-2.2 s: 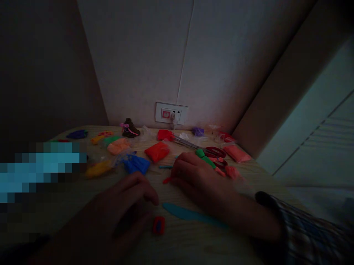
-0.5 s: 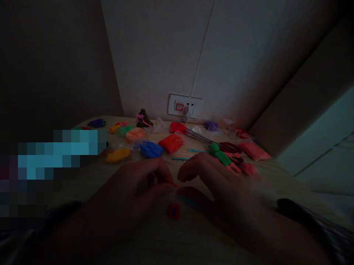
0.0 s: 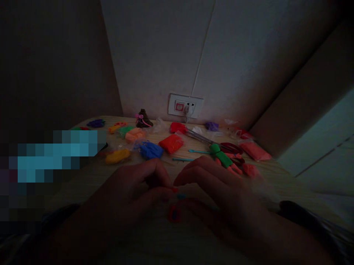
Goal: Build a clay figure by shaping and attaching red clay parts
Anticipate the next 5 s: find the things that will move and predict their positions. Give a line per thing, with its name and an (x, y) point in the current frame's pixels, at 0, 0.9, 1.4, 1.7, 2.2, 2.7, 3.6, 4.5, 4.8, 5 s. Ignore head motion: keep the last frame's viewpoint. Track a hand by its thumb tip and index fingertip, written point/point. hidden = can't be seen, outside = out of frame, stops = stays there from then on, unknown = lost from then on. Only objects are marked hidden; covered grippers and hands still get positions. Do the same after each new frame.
small red clay strip: (174, 190) (176, 202) (176, 199) (177, 204) stops
left hand: (174, 185)/(164, 200) (168, 189)/(166, 203) unknown
right hand: (183, 187)/(174, 194) (172, 194)/(177, 211) (169, 200)/(178, 218) (172, 195)/(179, 216) (192, 193)/(183, 214) (192, 190)/(185, 212) (177, 191)/(182, 209) (182, 192)/(187, 214) (183, 188)/(186, 212) (182, 188)/(187, 211)

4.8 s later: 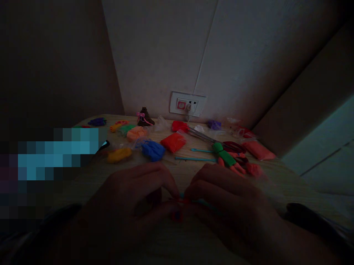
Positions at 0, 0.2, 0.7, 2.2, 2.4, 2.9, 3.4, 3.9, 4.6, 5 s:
left hand: (171, 192)/(174, 207) (171, 194)/(174, 207) (171, 197)/(174, 209) (167, 192)/(171, 210) (171, 188)/(174, 210) (170, 191)/(176, 210) (170, 196)/(170, 216) (171, 195)/(170, 213) (167, 195)/(165, 211) (177, 194)/(169, 211)
right hand: (186, 187)/(189, 212) (185, 188)/(189, 211) (188, 189)/(190, 212) (195, 173)/(189, 179) (196, 176)/(187, 185) (194, 186)/(184, 197) (196, 185)/(186, 195) (198, 184)/(186, 196) (186, 193)/(182, 209) (185, 195)/(183, 215)

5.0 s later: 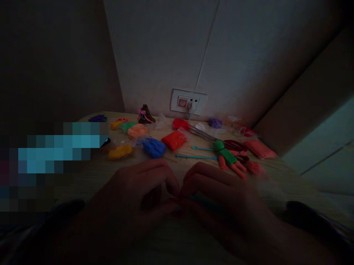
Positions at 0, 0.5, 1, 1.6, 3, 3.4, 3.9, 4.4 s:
left hand: (178, 191)/(169, 207) (174, 186)/(175, 209) (174, 187)/(171, 209) (172, 193)/(174, 208) (161, 194)/(174, 215) (163, 191)/(173, 216) (166, 183)/(171, 210) (130, 225)/(156, 226)
right hand: (186, 192)/(184, 212) (191, 186)/(187, 200) (189, 189)/(187, 201) (187, 192)/(186, 209) (192, 186)/(186, 212) (188, 191)/(184, 212) (191, 207)/(182, 216) (186, 204)/(186, 211)

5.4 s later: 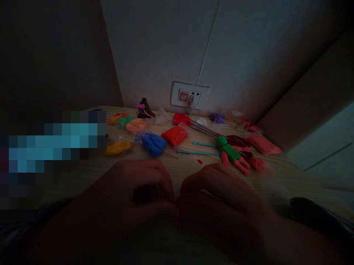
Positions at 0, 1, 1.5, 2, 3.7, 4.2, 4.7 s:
red clay block with blue center: (179, 215) (181, 203) (181, 194) (182, 205) hidden (184, 216) (184, 216)
left hand: (170, 199)/(169, 211) (182, 201)/(172, 204) (176, 188)/(173, 195) (183, 205)/(175, 207) unknown
right hand: (181, 199)/(179, 212) (189, 207)/(178, 204) (194, 195)/(175, 191) (197, 207)/(176, 208) (207, 194)/(209, 197) stops

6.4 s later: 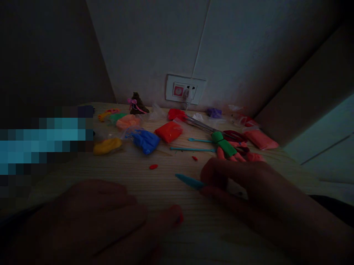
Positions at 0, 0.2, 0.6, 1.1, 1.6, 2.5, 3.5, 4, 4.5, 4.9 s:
red clay block with blue center: (178, 216) (178, 216) (177, 218) (177, 216) (176, 217) (175, 218) (176, 214) (174, 203) (171, 201) (171, 205)
blue plastic clay knife: (198, 185) (196, 188) (191, 212) (193, 192) (194, 192) (184, 207) (190, 195) (196, 184) (194, 187) (183, 199)
right hand: (202, 189)/(210, 202) (206, 184)/(207, 201) (206, 210)/(209, 237) (208, 208)/(208, 231) (203, 192)/(206, 211) (204, 206)/(201, 224) (210, 212)/(203, 220) (216, 181)/(210, 208) (217, 180)/(206, 201) (203, 198)/(171, 207)

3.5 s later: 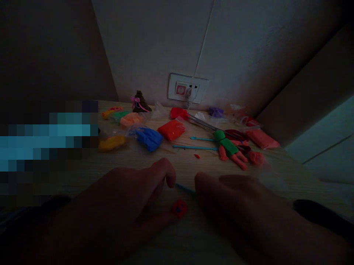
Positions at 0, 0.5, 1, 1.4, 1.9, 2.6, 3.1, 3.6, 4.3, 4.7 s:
red clay block with blue center: (179, 209) (176, 199) (173, 197) (174, 200) (174, 200) (174, 201) (174, 202) hidden hidden hidden
blue plastic clay knife: (192, 192) (198, 180) (196, 183) (186, 195) (176, 193) (176, 196) (178, 198) (171, 197) stops
left hand: (167, 202)/(162, 195) (172, 191)/(171, 192) (163, 196)/(166, 204) (164, 195)/(168, 202) (167, 190)/(173, 197) (162, 192)/(172, 198) (164, 195)/(170, 200) (161, 193)/(171, 199) (164, 189)/(174, 197) (166, 192)/(177, 199)
right hand: (212, 208)/(205, 216) (218, 177)/(213, 204) (220, 176)/(209, 197) (206, 194)/(174, 202) (205, 197)/(181, 210) (200, 194)/(173, 211) (201, 201)/(170, 211) (196, 200)/(176, 215) (205, 204)/(171, 218) (202, 207)/(171, 220)

